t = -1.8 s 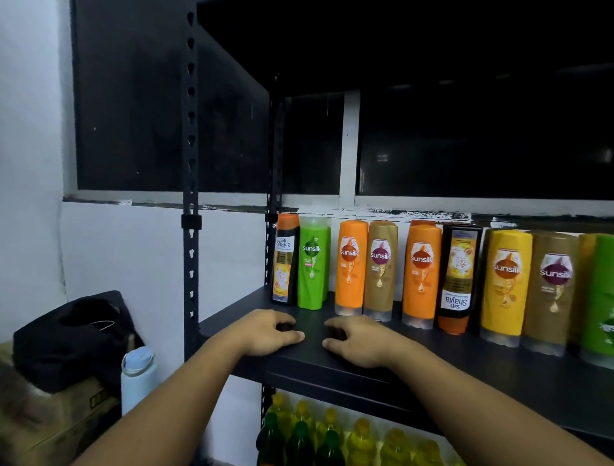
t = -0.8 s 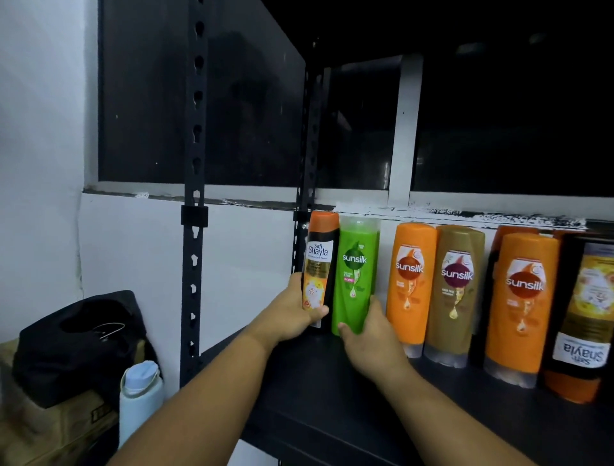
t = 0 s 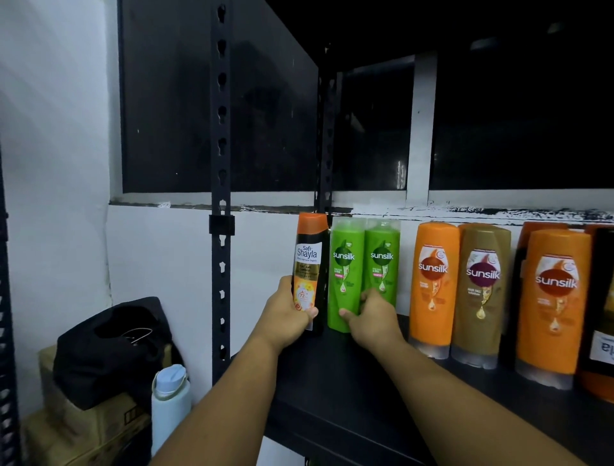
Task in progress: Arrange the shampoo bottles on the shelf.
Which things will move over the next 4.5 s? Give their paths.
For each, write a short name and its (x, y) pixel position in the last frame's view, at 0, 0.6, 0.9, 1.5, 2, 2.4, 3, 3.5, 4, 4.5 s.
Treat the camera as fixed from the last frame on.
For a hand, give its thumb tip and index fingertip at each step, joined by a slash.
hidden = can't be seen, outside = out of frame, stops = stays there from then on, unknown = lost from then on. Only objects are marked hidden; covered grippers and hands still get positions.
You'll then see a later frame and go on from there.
black Safi Shayla bottle with orange cap: (310, 273) (312, 272) (313, 273) (408, 303) (524, 314) (528, 312) (524, 309) stops
left hand: (311, 310)/(304, 285) (313, 313)/(307, 286) (316, 315)/(307, 288) (417, 364)/(393, 315) (539, 385)/(496, 355) (549, 390)/(496, 376) outside outside outside outside
right hand: (342, 310)/(361, 298) (334, 308)/(354, 296) (344, 337)/(357, 319) (586, 450)/(570, 406) (599, 448)/(592, 401) (613, 454)/(605, 420) outside outside outside outside

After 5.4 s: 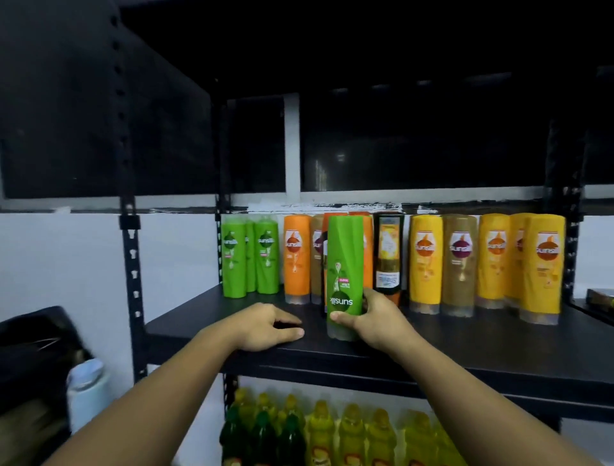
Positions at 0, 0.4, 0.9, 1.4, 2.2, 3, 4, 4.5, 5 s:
green Sunsilk bottle: (344, 277) (296, 272) (305, 272) (321, 281) (295, 275) (286, 273) (263, 260) stops
left hand: (303, 332)/(302, 322) (271, 322)/(269, 312) (270, 320)/(267, 311) (271, 321)/(267, 310) (270, 320)/(265, 309) (264, 317)/(259, 311) (235, 286)/(231, 264) stops
right hand: (330, 317)/(343, 299) (281, 309)/(296, 296) (302, 304)/(310, 287) (331, 269)/(353, 240) (289, 254)/(299, 241) (281, 316)/(285, 295) (259, 287)/(268, 280) (264, 288)/(272, 282) (261, 290)/(271, 271)

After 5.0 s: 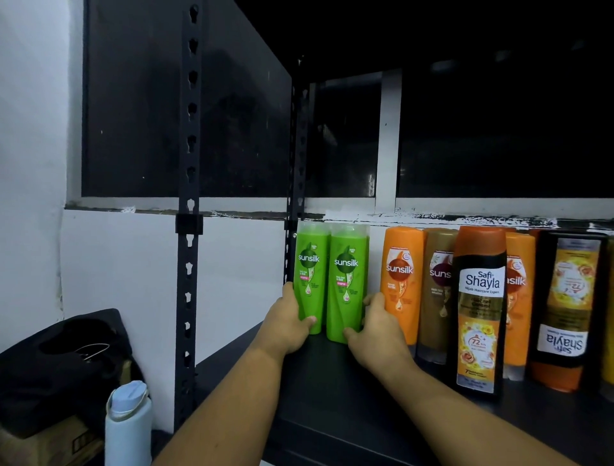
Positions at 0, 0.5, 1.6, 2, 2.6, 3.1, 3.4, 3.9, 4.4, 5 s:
black Safi Shayla bottle with orange cap: (479, 311) (479, 311) (479, 311) (479, 311) (486, 310) (493, 310) (569, 324) outside stops
gold Sunsilk bottle: (437, 295) (437, 295) (437, 295) (437, 295) (437, 295) (437, 295) (437, 295) (437, 295) (437, 295) (472, 299)
left hand: (313, 317)/(300, 289) (311, 318)/(300, 285) (329, 358)/(312, 350) (331, 364)/(323, 346) (427, 329)/(416, 315) (458, 394)/(445, 369) (457, 394)/(444, 370) (450, 383)/(436, 366) (461, 253)/(439, 222) (520, 259)/(490, 237)
right hand: (346, 329)/(362, 304) (340, 329)/(343, 311) (347, 343)/(355, 348) (371, 395)/(361, 366) (480, 353)/(508, 334) (482, 365)/(501, 329) (560, 392)/(576, 356) (592, 420)/(594, 395) (520, 452)/(493, 395) (527, 435)/(507, 388)

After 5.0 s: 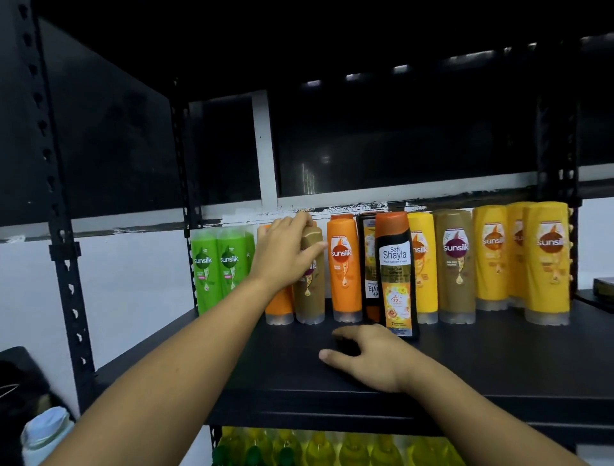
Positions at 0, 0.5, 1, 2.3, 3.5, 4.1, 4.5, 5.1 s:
gold Sunsilk bottle: (309, 272) (337, 292) (354, 285) (380, 285) stops
orange Sunsilk bottle: (278, 288) (278, 288) (278, 288) (278, 288) (278, 288) (273, 275) stops
orange Sunsilk bottle: (345, 270) (345, 270) (345, 270) (345, 270) (334, 270) (323, 270) (309, 272) (304, 271)
left hand: (328, 240)/(312, 227) (355, 240)/(333, 221) (349, 323)/(349, 296) (366, 343)/(374, 318) (279, 341)/(277, 332) (272, 310)/(255, 288) (279, 308)/(266, 286) (278, 315)/(271, 301)
right hand: (320, 351)/(331, 327) (333, 334)/(353, 284) (360, 320)/(365, 284) (373, 326)/(400, 289) (306, 306)/(339, 273) (316, 300)/(335, 268) (310, 304)/(323, 276) (308, 310)/(317, 287)

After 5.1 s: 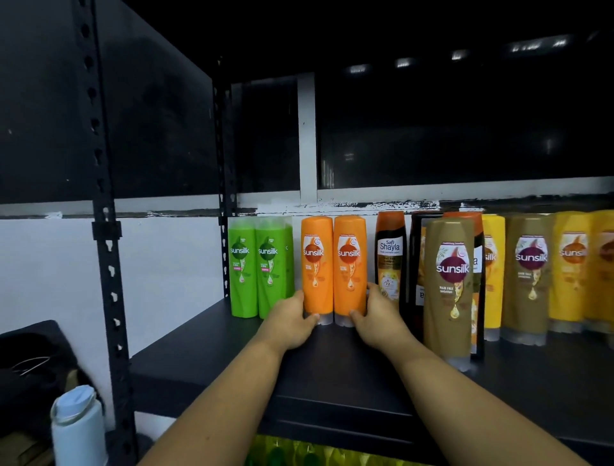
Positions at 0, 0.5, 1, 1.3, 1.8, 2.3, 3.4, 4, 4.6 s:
black Safi Shayla bottle with orange cap: (478, 284) (478, 284) (478, 284) (478, 284) (478, 284) (464, 283) (384, 279) (385, 279) (406, 286)
gold Sunsilk bottle: (448, 293) (448, 293) (456, 294) (476, 298) (546, 300) (583, 297) stops
black Safi Shayla bottle with orange cap: (417, 272) (417, 272) (417, 272) (417, 272) (417, 272) (417, 272) (430, 271) (428, 272) (467, 293)
left hand: (318, 315)/(310, 298) (356, 364)/(354, 348) (446, 335)/(425, 303) (445, 343)/(443, 314) (450, 326)/(432, 301) (481, 323)/(445, 298) (392, 314)/(370, 288) (392, 314)/(373, 290) (421, 332)/(387, 297)
right hand: (352, 312)/(361, 288) (379, 370)/(376, 361) (505, 337)/(506, 335) (489, 334)/(502, 301) (511, 335)/(558, 296) (509, 345)/(520, 334) (421, 279)/(440, 272) (419, 290)/(441, 275) (465, 333)/(473, 299)

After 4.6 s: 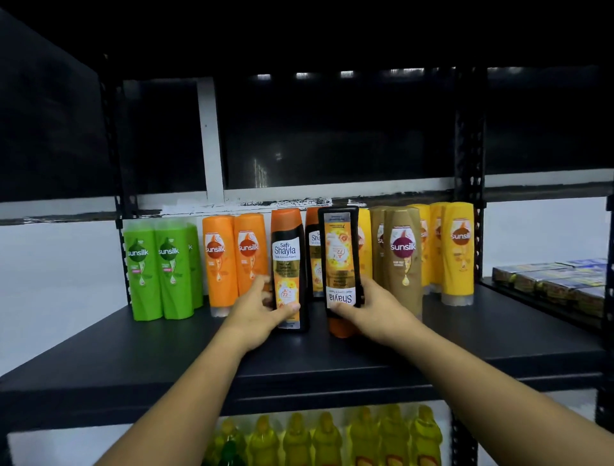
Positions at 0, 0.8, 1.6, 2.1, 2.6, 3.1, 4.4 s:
black Safi Shayla bottle with orange cap: (289, 270) (257, 270) (272, 268) (276, 265) (288, 263) (285, 255) (285, 256)
black Safi Shayla bottle with orange cap: (341, 272) (335, 280) (312, 266) (316, 266) (318, 263) (317, 257) (316, 256)
left hand: (301, 307)/(280, 283) (277, 298)/(260, 283) (290, 308)/(277, 283) (293, 307)/(280, 281) (295, 299)/(281, 276) (295, 288)/(281, 272) (281, 288)/(272, 281)
right hand: (331, 302)/(341, 276) (360, 299)/(377, 270) (312, 248)/(315, 210) (313, 264)/(320, 228) (322, 299)/(325, 282) (316, 284)/(324, 277) (330, 289)/(331, 285)

